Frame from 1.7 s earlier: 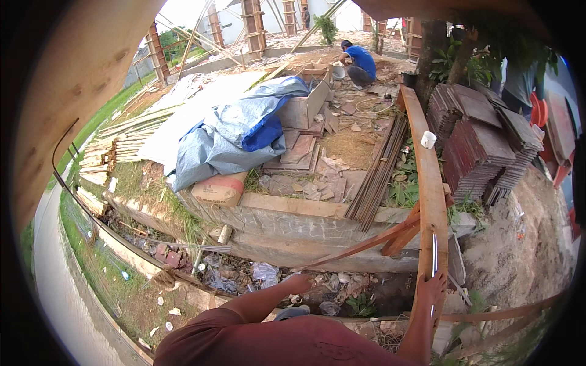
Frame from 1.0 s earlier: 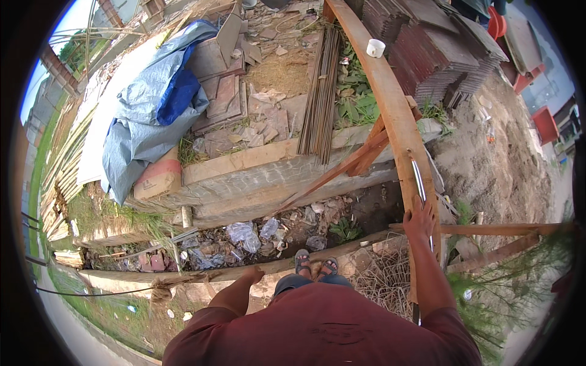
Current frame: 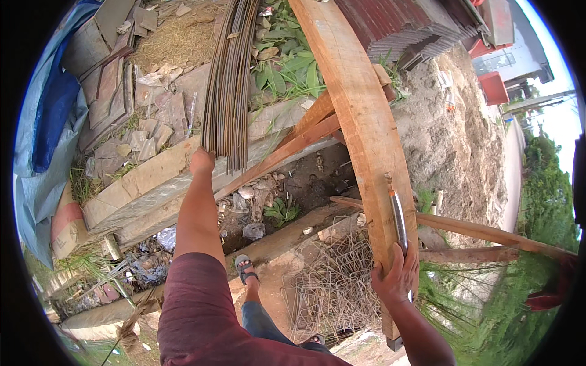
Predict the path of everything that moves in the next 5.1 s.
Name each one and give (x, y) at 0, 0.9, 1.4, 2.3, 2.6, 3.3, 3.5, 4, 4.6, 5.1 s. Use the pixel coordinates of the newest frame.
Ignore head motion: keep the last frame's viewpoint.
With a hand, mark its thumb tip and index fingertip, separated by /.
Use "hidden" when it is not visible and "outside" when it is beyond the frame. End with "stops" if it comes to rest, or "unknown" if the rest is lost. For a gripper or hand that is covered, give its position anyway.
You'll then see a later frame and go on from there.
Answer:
chrome rebar bending wrench: (402, 236) (402, 236) (402, 236) (343, 288) outside (404, 363) outside (399, 353) (394, 359) outside
thin steel rebar rod: hidden (220, 178) (218, 187) outside outside (434, 303) (429, 301) (415, 296) (399, 289) (388, 300)
left hand: (212, 153)/(203, 153) (226, 262)/(224, 260) (228, 248)/(232, 260) outside outside (225, 322)/(221, 315) (199, 307)/(195, 301) (307, 330)/(304, 319) (353, 319)/(347, 307) (396, 266)/(393, 250)
right hand: (383, 267)/(398, 244) (377, 263)/(394, 240) (375, 255)/(393, 233) (343, 287)/(350, 278) outside (399, 361)/(400, 361) outside/(396, 364) (398, 353)/(402, 351) (392, 359)/(395, 357) outside

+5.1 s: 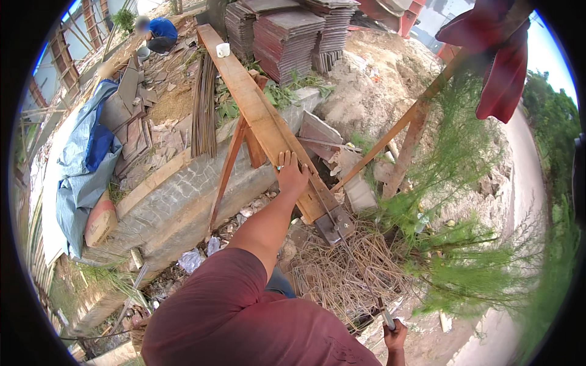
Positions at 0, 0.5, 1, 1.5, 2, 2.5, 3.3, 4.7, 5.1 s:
chrome rebar bending wrench: (389, 320) (386, 315) (387, 316) (393, 306) (394, 278) (384, 247) (386, 240) (388, 225) (389, 222)
thin steel rebar rod: (326, 210) (324, 210) (323, 211) (323, 211) (323, 214) (327, 217) (331, 228) (334, 212) (345, 217)
left hand: (303, 165)/(292, 152) (303, 165)/(294, 152) (304, 167)/(293, 154) (304, 167)/(293, 153) (303, 169)/(292, 154) (304, 170)/(294, 155) (302, 168)/(292, 152) (341, 259)/(339, 253) (370, 255)/(373, 264)
right hand: (386, 323)/(391, 326) (380, 321)/(386, 324) (381, 324)/(384, 326) (383, 317)/(384, 319) (396, 281)/(402, 283) (387, 251)/(393, 251) (390, 241)/(395, 237) (389, 230)/(390, 226) (392, 226)/(395, 223)

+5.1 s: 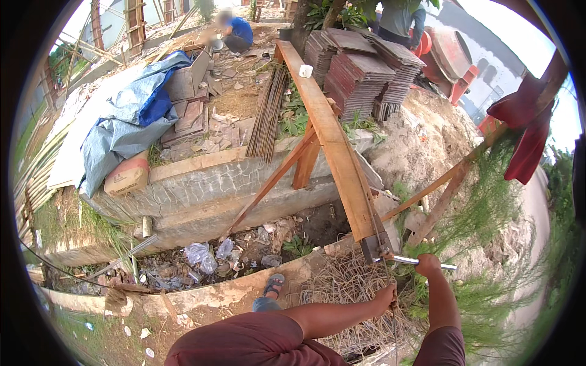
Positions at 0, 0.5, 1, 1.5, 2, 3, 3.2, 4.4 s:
chrome rebar bending wrench: (414, 262) (410, 265) (412, 278) (413, 280) (384, 300) (362, 303) (349, 294) (440, 263)
thin steel rebar rod: (381, 247) (378, 251) (379, 253) (373, 260) (365, 258) (362, 242) (369, 236) (395, 153)
left hand: (393, 285)/(394, 294) (379, 281)/(380, 290) (373, 298)/(370, 306) outside (218, 272)/(215, 271) (192, 252)/(189, 251) (201, 217)/(195, 216) (282, 219)/(270, 224)
right hand: (417, 265)/(419, 263) (420, 272)/(424, 271) (425, 292)/(428, 293) (417, 304)/(424, 300) (377, 318)/(385, 323) (356, 329)/(345, 340) (332, 324)/(320, 331) (412, 296)/(414, 300)

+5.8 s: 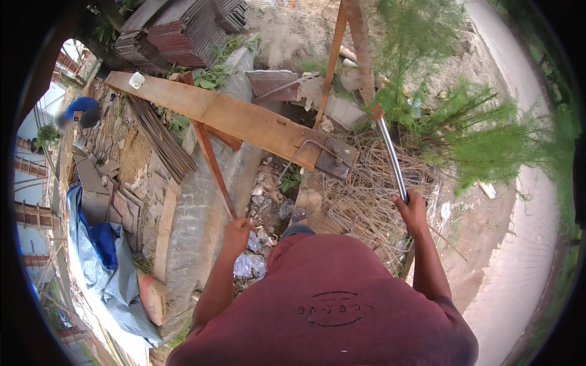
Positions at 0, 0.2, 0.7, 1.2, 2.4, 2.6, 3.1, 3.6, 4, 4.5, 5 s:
chrome rebar bending wrench: (395, 165) (391, 162) (392, 166) (421, 180) (403, 150) (406, 149) (392, 148) (390, 143) (390, 149) (397, 173) (372, 210)
thin steel rebar rod: (320, 146) (318, 142) (318, 143) (320, 145) (320, 146) (320, 145) (309, 147) (305, 139) (303, 131) (315, 133) (322, 137)
left hand: (252, 221)/(252, 228) (245, 212)/(244, 219) (287, 162)/(283, 174) (286, 162)/(282, 177) (285, 164)/(282, 177) (285, 164)/(281, 177) (273, 166)/(272, 177) (252, 175)/(247, 177) (219, 238)/(205, 226) (221, 237)/(214, 223) (224, 224)/(221, 214)
right hand: (395, 198)/(404, 201) (390, 199)/(399, 204) (392, 201)/(401, 206) (444, 178)/(449, 179) (424, 138)/(420, 135) (425, 137)/(421, 134) (411, 143)/(411, 138) (410, 142)/(410, 140) (411, 152)/(412, 147) (417, 185)/(420, 180) (384, 238)/(391, 236)

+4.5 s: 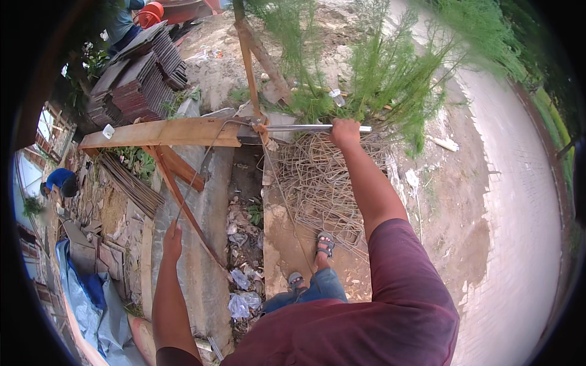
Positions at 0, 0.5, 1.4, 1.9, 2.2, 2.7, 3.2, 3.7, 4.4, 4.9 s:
chrome rebar bending wrench: (313, 128) (295, 156) (296, 151) (300, 147) (296, 151) (290, 158) (300, 136) (297, 43) (330, 61) (305, 88)
thin steel rebar rod: (238, 122) (241, 119) (234, 131) (245, 122) (243, 122) (239, 121) (249, 100) (253, 19) outside outside
left hand: (180, 226)/(176, 219) (183, 216)/(180, 211) (170, 230)/(174, 235) (177, 220)/(181, 226) (180, 223)/(183, 228) (183, 222)/(186, 228) (200, 234)/(204, 242) (270, 155)/(265, 139) outside/(212, 12) outside
right hand: (336, 131)/(338, 127) (318, 178)/(327, 176) (314, 164)/(322, 173) (315, 158)/(330, 169) (313, 165)/(332, 174) (309, 178)/(324, 185) (300, 190)/(307, 194) (273, 104)/(281, 107) (318, 123)/(321, 127) (298, 127)/(297, 125)

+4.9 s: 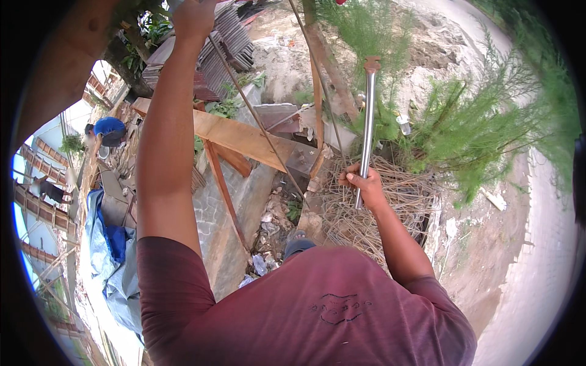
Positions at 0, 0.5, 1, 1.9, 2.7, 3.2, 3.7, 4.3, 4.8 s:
chrome rebar bending wrench: (368, 133) (360, 128) (341, 129) (357, 117) (336, 109) (333, 130) (343, 140) (338, 143) (339, 143)
thin steel rebar rod: (291, 5) outside (174, 18) outside (246, 11) (207, 116) (223, 131) (218, 130) (225, 122)
left hand: outside/(210, 1) outside/(206, 15) (174, 11)/(195, 21) (200, 6)/(203, 17) (240, 18)/(230, 29) (206, 124)/(205, 133) (215, 136)/(215, 142) (211, 145)/(219, 148) (232, 132)/(224, 123)
right hand: (349, 176)/(350, 171) (331, 172)/(335, 170) (301, 182)/(306, 182) (323, 151)/(329, 155) (329, 135)/(335, 141) (333, 170)/(343, 169) (341, 178)/(350, 180) stops

